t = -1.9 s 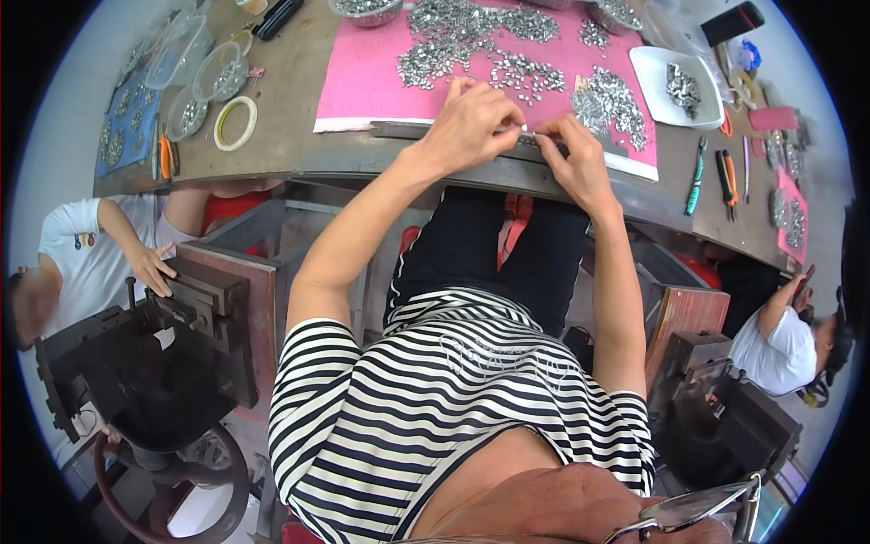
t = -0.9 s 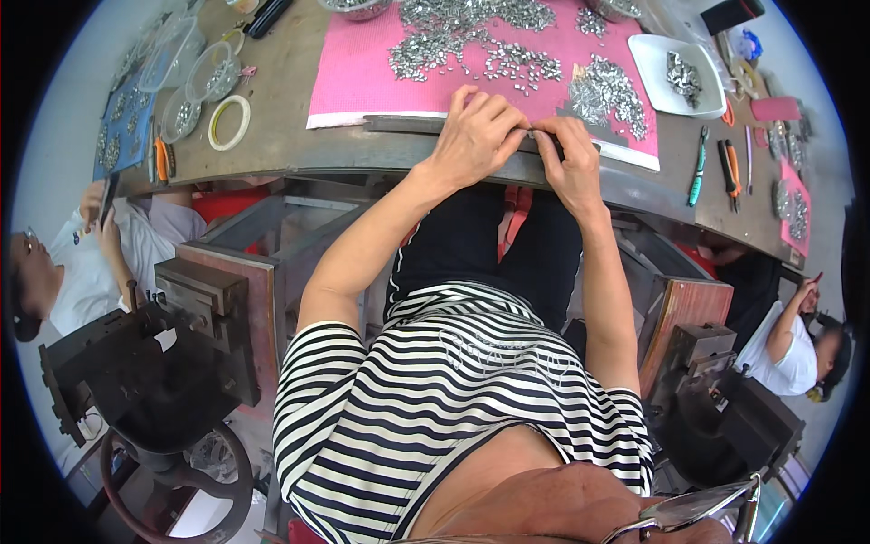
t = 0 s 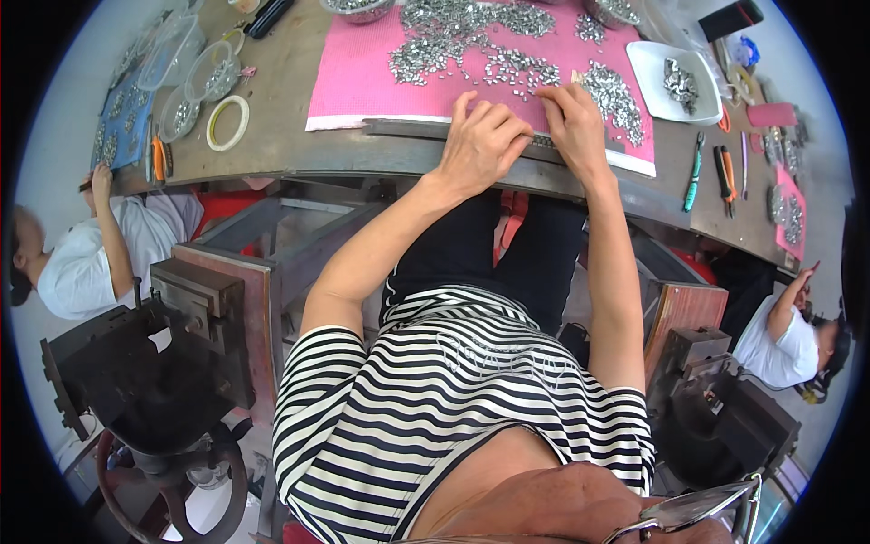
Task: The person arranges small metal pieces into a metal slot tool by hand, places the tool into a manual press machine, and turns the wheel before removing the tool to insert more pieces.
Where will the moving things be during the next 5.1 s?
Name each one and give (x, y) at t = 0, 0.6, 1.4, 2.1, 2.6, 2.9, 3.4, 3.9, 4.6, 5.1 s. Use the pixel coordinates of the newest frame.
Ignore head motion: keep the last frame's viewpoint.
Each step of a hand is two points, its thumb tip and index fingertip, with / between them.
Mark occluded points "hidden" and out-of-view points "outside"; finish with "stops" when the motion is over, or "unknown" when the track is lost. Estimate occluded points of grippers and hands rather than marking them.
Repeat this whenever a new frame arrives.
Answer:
left hand: (524, 140)/(524, 133) (522, 134)/(518, 126) (529, 138)/(522, 126) (510, 92)/(506, 87) (511, 91)/(505, 86) (510, 92)/(506, 89) (520, 111)/(519, 106) (533, 142)/(532, 133) (530, 86)/(534, 54) (508, 115)/(517, 101)
right hand: (546, 100)/(542, 92) (538, 96)/(543, 92) (530, 100)/(530, 94) (541, 136)/(545, 134) (527, 93)/(523, 85) (547, 109)/(551, 106) (561, 120)/(565, 117) (552, 139)/(553, 135) (542, 91)/(542, 72) (571, 117)/(562, 106)

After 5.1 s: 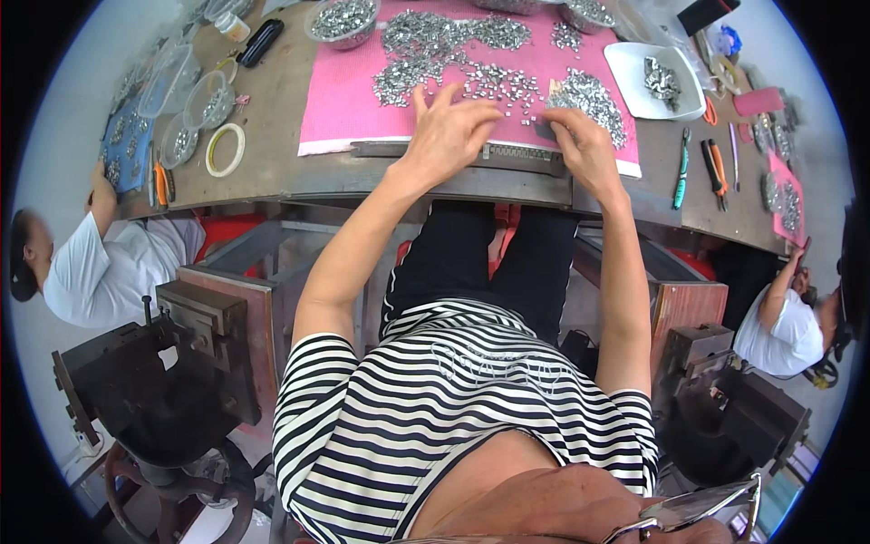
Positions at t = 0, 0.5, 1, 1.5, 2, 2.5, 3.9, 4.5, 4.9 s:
long metal slot tool: (481, 154) (481, 154) (481, 154) (481, 154) (482, 156) (482, 156) (477, 153) (525, 160) (514, 173)
left hand: (491, 130)/(499, 115) (506, 115)/(506, 108) (518, 121)/(520, 115) (519, 122)/(517, 115) (532, 155)/(529, 145) (516, 150)/(516, 144) (376, 158)/(363, 136) (531, 171)/(537, 148) (515, 179)/(524, 156)
right hand: (552, 126)/(543, 117) (538, 121)/(537, 111) (534, 118)/(536, 112) (536, 117)/(540, 113) (548, 157)/(554, 150) (550, 154)/(551, 147) (546, 147)/(547, 139) (580, 155)/(586, 145) (569, 176)/(565, 175)

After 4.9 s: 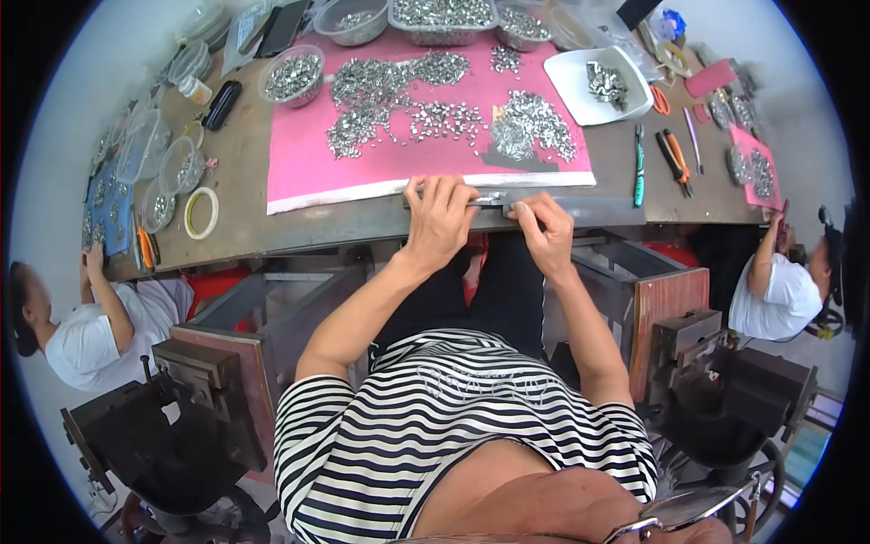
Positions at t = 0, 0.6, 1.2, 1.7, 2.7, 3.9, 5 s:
left hand: (473, 208)/(476, 185) (476, 208)/(476, 180) (474, 204)/(475, 182) (457, 182)/(453, 168) (413, 87)/(415, 84) (422, 176)/(421, 175) (444, 202)/(440, 195)
right hand: (523, 196)/(520, 197) (510, 89)/(518, 90) (484, 165)/(484, 155) (501, 182)/(502, 176) (502, 181)/(505, 176) (496, 188)/(498, 183) (502, 176)/(501, 170)

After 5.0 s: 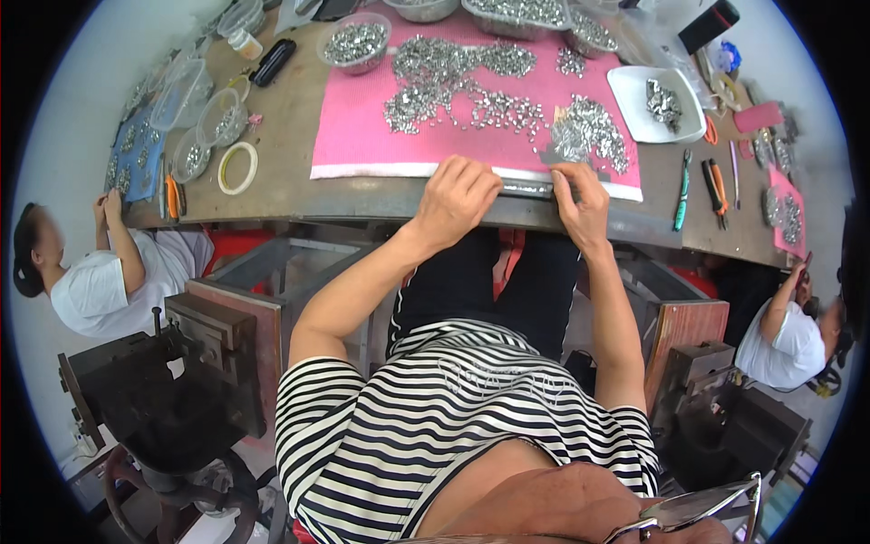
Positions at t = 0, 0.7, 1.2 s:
left hand: (495, 190)/(493, 183) (471, 72)/(470, 70) (469, 80)/(468, 77)
right hand: (556, 174)/(556, 168) (521, 71)/(530, 73) (523, 74)/(532, 76)

